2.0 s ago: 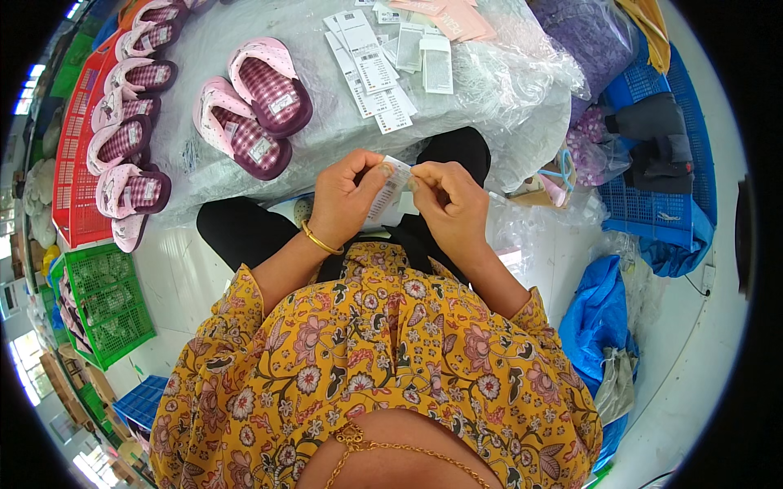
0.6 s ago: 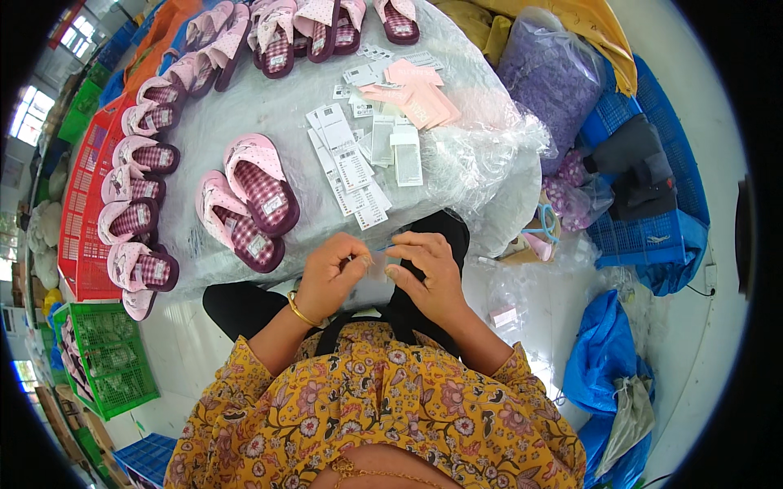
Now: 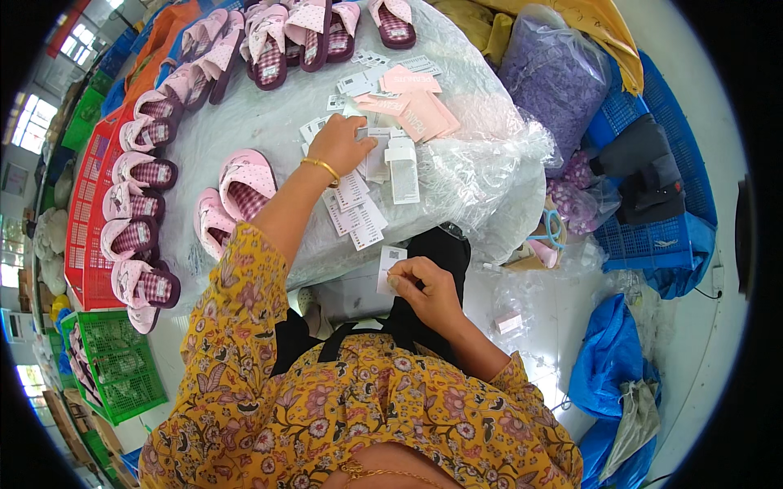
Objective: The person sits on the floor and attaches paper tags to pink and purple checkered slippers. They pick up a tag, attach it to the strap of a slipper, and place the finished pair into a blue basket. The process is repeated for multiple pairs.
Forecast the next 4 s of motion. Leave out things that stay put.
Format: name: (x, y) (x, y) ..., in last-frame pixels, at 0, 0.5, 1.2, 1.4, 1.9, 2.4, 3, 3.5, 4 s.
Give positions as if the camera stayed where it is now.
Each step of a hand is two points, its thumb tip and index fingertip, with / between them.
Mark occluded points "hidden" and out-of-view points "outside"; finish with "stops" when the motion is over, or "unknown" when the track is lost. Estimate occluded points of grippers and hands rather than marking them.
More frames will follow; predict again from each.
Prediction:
white price tag bundled with pink tag: (391, 269) (407, 261) (368, 270) (369, 275) (371, 275) (390, 230) (380, 246) (384, 281) (383, 282)
white care label: (373, 153) (358, 151) (379, 241) (378, 244) (372, 259) (385, 237) (384, 252) (384, 281) (380, 278)
small white QR tag: hidden hidden hidden hidden hidden (343, 84) (355, 85) (324, 95) (343, 173)
left hand: (370, 144)/(361, 130) (348, 125)/(341, 129) (360, 210)/(354, 204) (359, 215)/(352, 207) (368, 235)/(368, 230) (385, 256)/(382, 254) (338, 113)/(333, 99) (323, 96)/(320, 94) (341, 167)/(341, 160)
right hand: (392, 281)/(394, 275) (394, 280)/(397, 274) (377, 232)/(387, 198) (378, 235)/(387, 201) (379, 244)/(384, 235) (386, 266)/(390, 255) (394, 293)/(395, 287) (393, 284)/(395, 279) (382, 227)/(395, 201)

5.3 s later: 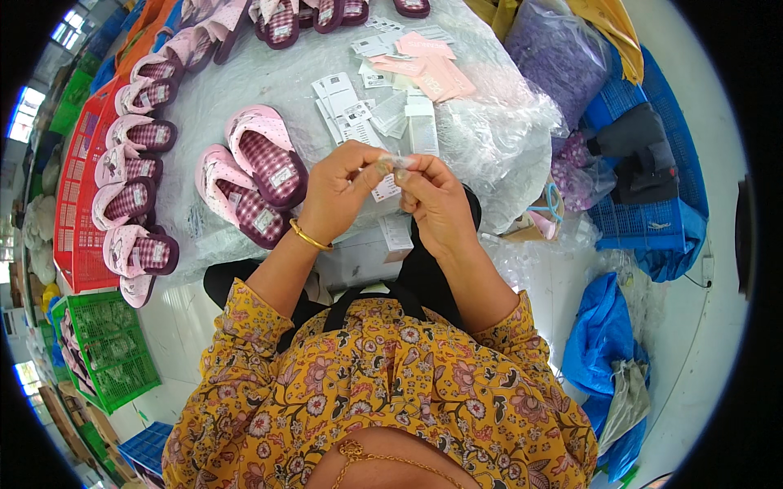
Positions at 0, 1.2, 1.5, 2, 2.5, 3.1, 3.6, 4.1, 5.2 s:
pink checkered slipper: (240, 196) (240, 196) (251, 201) (255, 200) (258, 200) (258, 199) (258, 199) (232, 209) (252, 196)
pink checkered slipper: (267, 156) (267, 156) (272, 149) (277, 151) (276, 147) (277, 146) (277, 148) (265, 166) (280, 146)
white price tag bundled with pink tag: (395, 238) (303, 267) (291, 252) (308, 245) (309, 247) (311, 244) (311, 244) (297, 252) (297, 255)
left hand: (385, 166)/(388, 164) (260, 182)/(259, 169) (255, 157)/(258, 153) (256, 162)/(265, 158) (257, 163)/(268, 157) (258, 163)/(268, 155) (259, 156)/(260, 153) (230, 153)/(230, 147) (253, 189)/(263, 172)
right hand: (400, 176)/(405, 165) (303, 210)/(306, 204) (270, 172)/(276, 157) (281, 180)/(286, 158) (276, 174)/(282, 158) (278, 173)/(282, 158) (274, 165)/(284, 157) (261, 145)/(262, 146) (280, 186)/(278, 171)

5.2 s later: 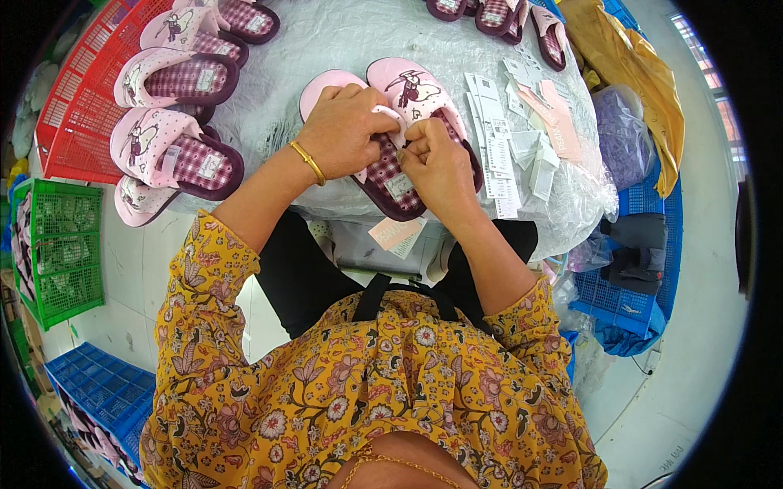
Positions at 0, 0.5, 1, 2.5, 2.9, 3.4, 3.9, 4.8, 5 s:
pink checkered slipper: (367, 149) (366, 150) (366, 150) (371, 148) (371, 148) (380, 151) (365, 127) stops
white price tag bundled with pink tag: (398, 235) (397, 235) (397, 236) (392, 233) (391, 227) (454, 197) (435, 184) (432, 194) (431, 195)
left hand: (372, 143)/(393, 131) (373, 143)/(393, 130) (372, 144)/(392, 132) (371, 115)/(388, 107) (376, 117)/(387, 111) (391, 126)/(395, 118) (429, 137)/(431, 137) (432, 155)/(439, 143) (432, 157)/(440, 145)
right hand: (407, 156)/(414, 140) (408, 156)/(415, 142) (407, 156)/(413, 142) (406, 223)/(433, 203) (401, 215)/(423, 204) (455, 168)/(460, 158) (453, 152)/(459, 142) (449, 161)/(461, 148) (448, 162)/(459, 150)

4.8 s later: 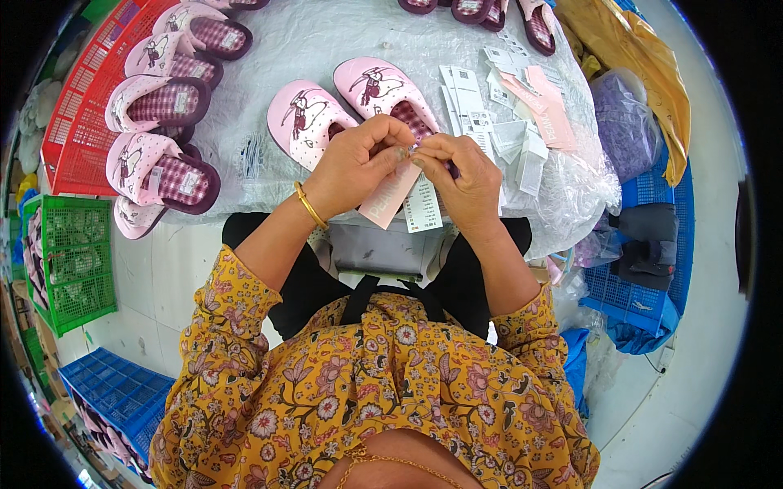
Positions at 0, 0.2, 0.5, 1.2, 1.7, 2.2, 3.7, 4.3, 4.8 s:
pink checkered slipper: hidden hidden hidden outside outside outside outside (336, 135) (327, 139)
pink checkered slipper: hidden hidden hidden outside outside outside outside (402, 123) (402, 130)
left hand: (400, 156)/(407, 143) (401, 157)/(409, 144) (396, 156)/(406, 147) (390, 152)/(399, 143) outside outside (312, 165)/(303, 159) (302, 124)/(291, 102) (277, 123)/(278, 112)
right hand: (418, 160)/(428, 146) (417, 162)/(426, 148) (419, 165)/(426, 152) (417, 167)/(427, 148) (377, 141)/(388, 91) (378, 122)/(379, 101) outside (348, 123)/(360, 119) outside

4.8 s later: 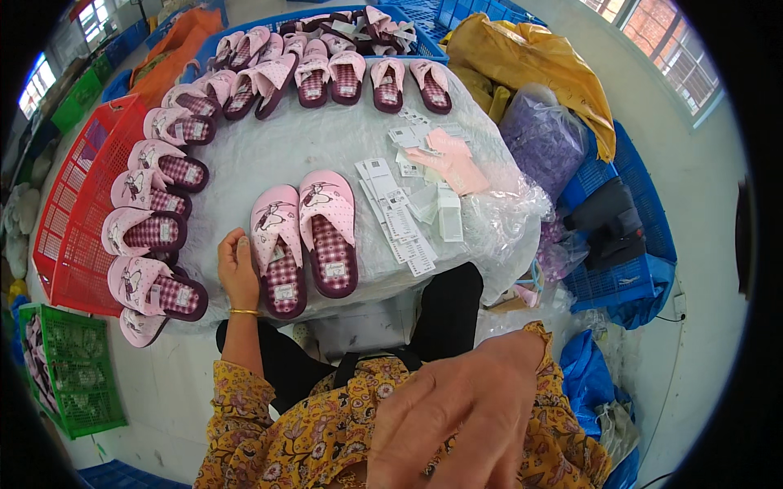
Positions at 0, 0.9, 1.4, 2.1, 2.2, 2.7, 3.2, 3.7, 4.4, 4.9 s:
pink paper tag: hidden (435, 141) (435, 139) (462, 111) (448, 135) (424, 221) (498, 210) (493, 212) (496, 214) (488, 264)
left hand: (241, 241)/(240, 232) (236, 243)/(236, 238) (234, 243)/(235, 239) (229, 234)/(225, 224) (270, 219)/(267, 205) (416, 194)/(416, 202) (495, 185)/(496, 192) (490, 190)/(489, 196) (492, 191)/(489, 199) (486, 247)/(484, 249)
right hand: (515, 474)/(408, 479) (443, 152)/(457, 137) (441, 150)/(449, 140) (461, 121)/(457, 128) (450, 151)/(449, 161) (457, 277)/(461, 266) (474, 253)/(481, 242) (476, 246)/(477, 238) (468, 346)/(467, 339) (502, 268)/(505, 249)

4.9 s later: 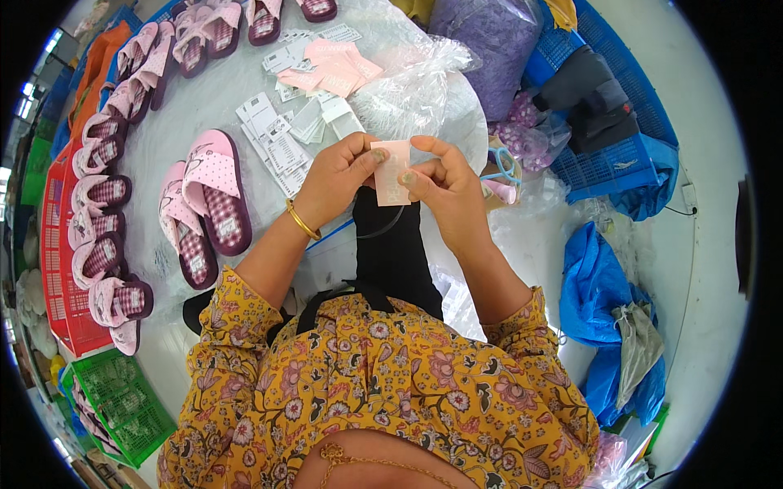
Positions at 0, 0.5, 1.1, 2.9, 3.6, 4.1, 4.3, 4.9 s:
pink paper tag: (391, 172) (392, 180) (383, 210) (341, 254) hidden hidden hidden hidden
long white price tag: hidden hidden (289, 157) (289, 157) (316, 235) (310, 235) (309, 251) (320, 264)
thin white tag string: (394, 220) (405, 237) (416, 246) (356, 244) hidden hidden hidden hidden
left hand: (382, 153)/(386, 155) (383, 180)/(387, 170) (385, 198)/(390, 197) (283, 196)/(283, 184) (295, 271)/(288, 248) (298, 262)/(297, 254) (301, 269)/(298, 259) (301, 251)/(301, 244)
right hand: (407, 174)/(413, 148) (399, 177)/(404, 162) (395, 204)/(402, 193) (353, 229)/(357, 228) (315, 234)/(321, 230) (313, 251)/(312, 245) (312, 261)/(311, 255) (320, 243)/(324, 235)

